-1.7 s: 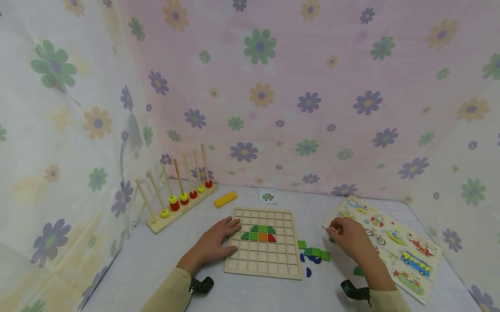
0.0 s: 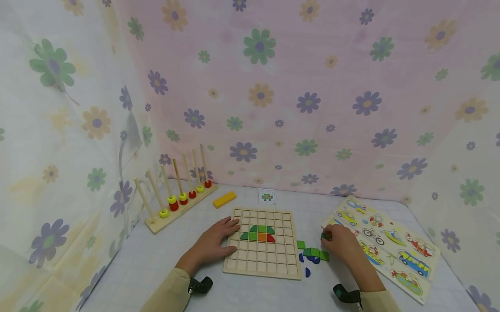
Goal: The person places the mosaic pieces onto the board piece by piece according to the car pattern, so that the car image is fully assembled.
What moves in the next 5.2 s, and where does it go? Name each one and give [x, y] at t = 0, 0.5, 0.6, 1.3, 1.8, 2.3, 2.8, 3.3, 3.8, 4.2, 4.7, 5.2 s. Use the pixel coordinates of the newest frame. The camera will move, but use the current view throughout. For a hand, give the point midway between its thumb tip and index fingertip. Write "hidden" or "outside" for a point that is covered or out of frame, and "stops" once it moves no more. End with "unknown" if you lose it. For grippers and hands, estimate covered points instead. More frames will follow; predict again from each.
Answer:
dark green quarter-circle tile: [327, 232] [320, 233] [319, 233] [307, 229] [298, 227] [289, 229] [284, 232] [281, 236] stops
right hand: [327, 239] [323, 236] [322, 236] [310, 232] [300, 231] [291, 232] [287, 235] [283, 240] [282, 241] [283, 241] [293, 232] [306, 232]

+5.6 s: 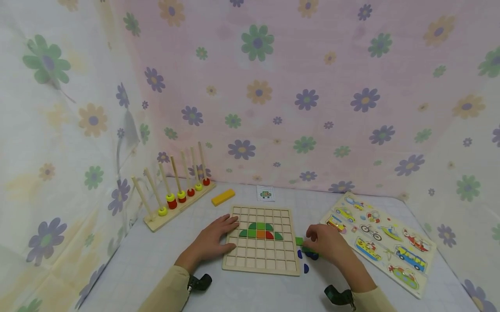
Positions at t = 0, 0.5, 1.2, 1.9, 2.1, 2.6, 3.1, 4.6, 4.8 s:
dark green quarter-circle tile: [306, 249] [307, 249] [308, 249] [309, 242] [308, 241] [303, 236] [296, 233] [260, 230] [256, 231]
right hand: [309, 243] [308, 250] [311, 252] [313, 247] [313, 247] [307, 241] [299, 239] [263, 235] [259, 236]

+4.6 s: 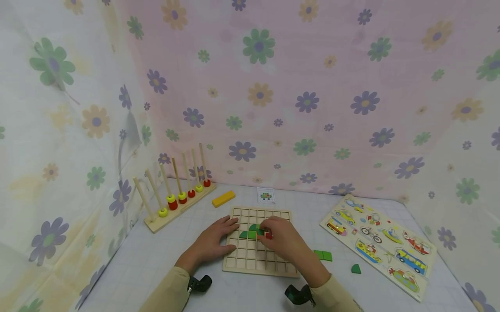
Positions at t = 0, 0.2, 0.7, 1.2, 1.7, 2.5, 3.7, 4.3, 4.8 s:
dark green quarter-circle tile: [260, 231] [256, 232] [249, 235] [245, 237] [242, 239] stops
right hand: [263, 237] [259, 237] [251, 240] [247, 242] [245, 244] [246, 244] [278, 218] [308, 231] [305, 241]

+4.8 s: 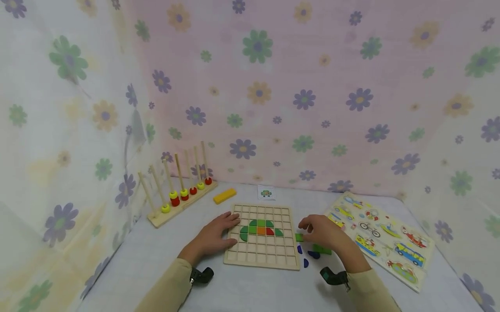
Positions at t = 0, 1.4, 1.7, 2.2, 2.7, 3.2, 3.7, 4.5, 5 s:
light green square tile: [299, 237] [298, 229] [296, 227] [286, 225] [275, 225] [265, 224] [257, 230] [253, 235] [252, 237]
right hand: [305, 236] [303, 231] [300, 230] [290, 229] [278, 229] [267, 228] [261, 232] [255, 240] [256, 240]

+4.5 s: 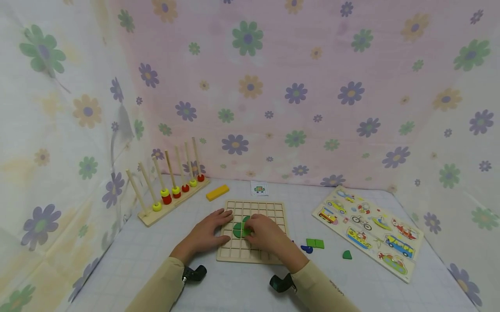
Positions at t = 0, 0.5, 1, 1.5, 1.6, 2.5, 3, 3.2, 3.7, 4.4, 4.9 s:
light green square tile: [311, 243] [311, 243] [311, 243] [311, 243] [311, 243] [312, 244] [309, 241] [307, 236] [303, 231] [287, 230] [272, 232]
right hand: [248, 236] [249, 237] [252, 232] [283, 221] [291, 222] [320, 245] [317, 244] [315, 241] [311, 234] [295, 233] [277, 233]

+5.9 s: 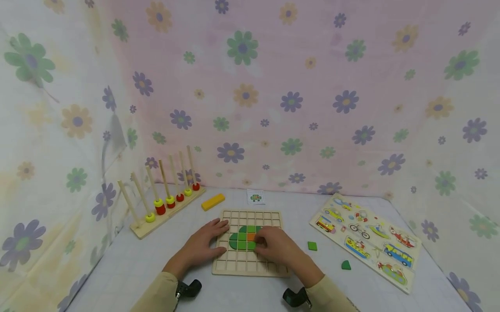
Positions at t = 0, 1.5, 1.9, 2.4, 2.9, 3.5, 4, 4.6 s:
light green square tile: [312, 246] [312, 246] [312, 246] [312, 245] [305, 239] [296, 231] [289, 224] [279, 227]
right hand: [259, 248] [288, 228] [303, 231] [317, 244] [311, 243] [301, 234] [293, 228] [283, 231]

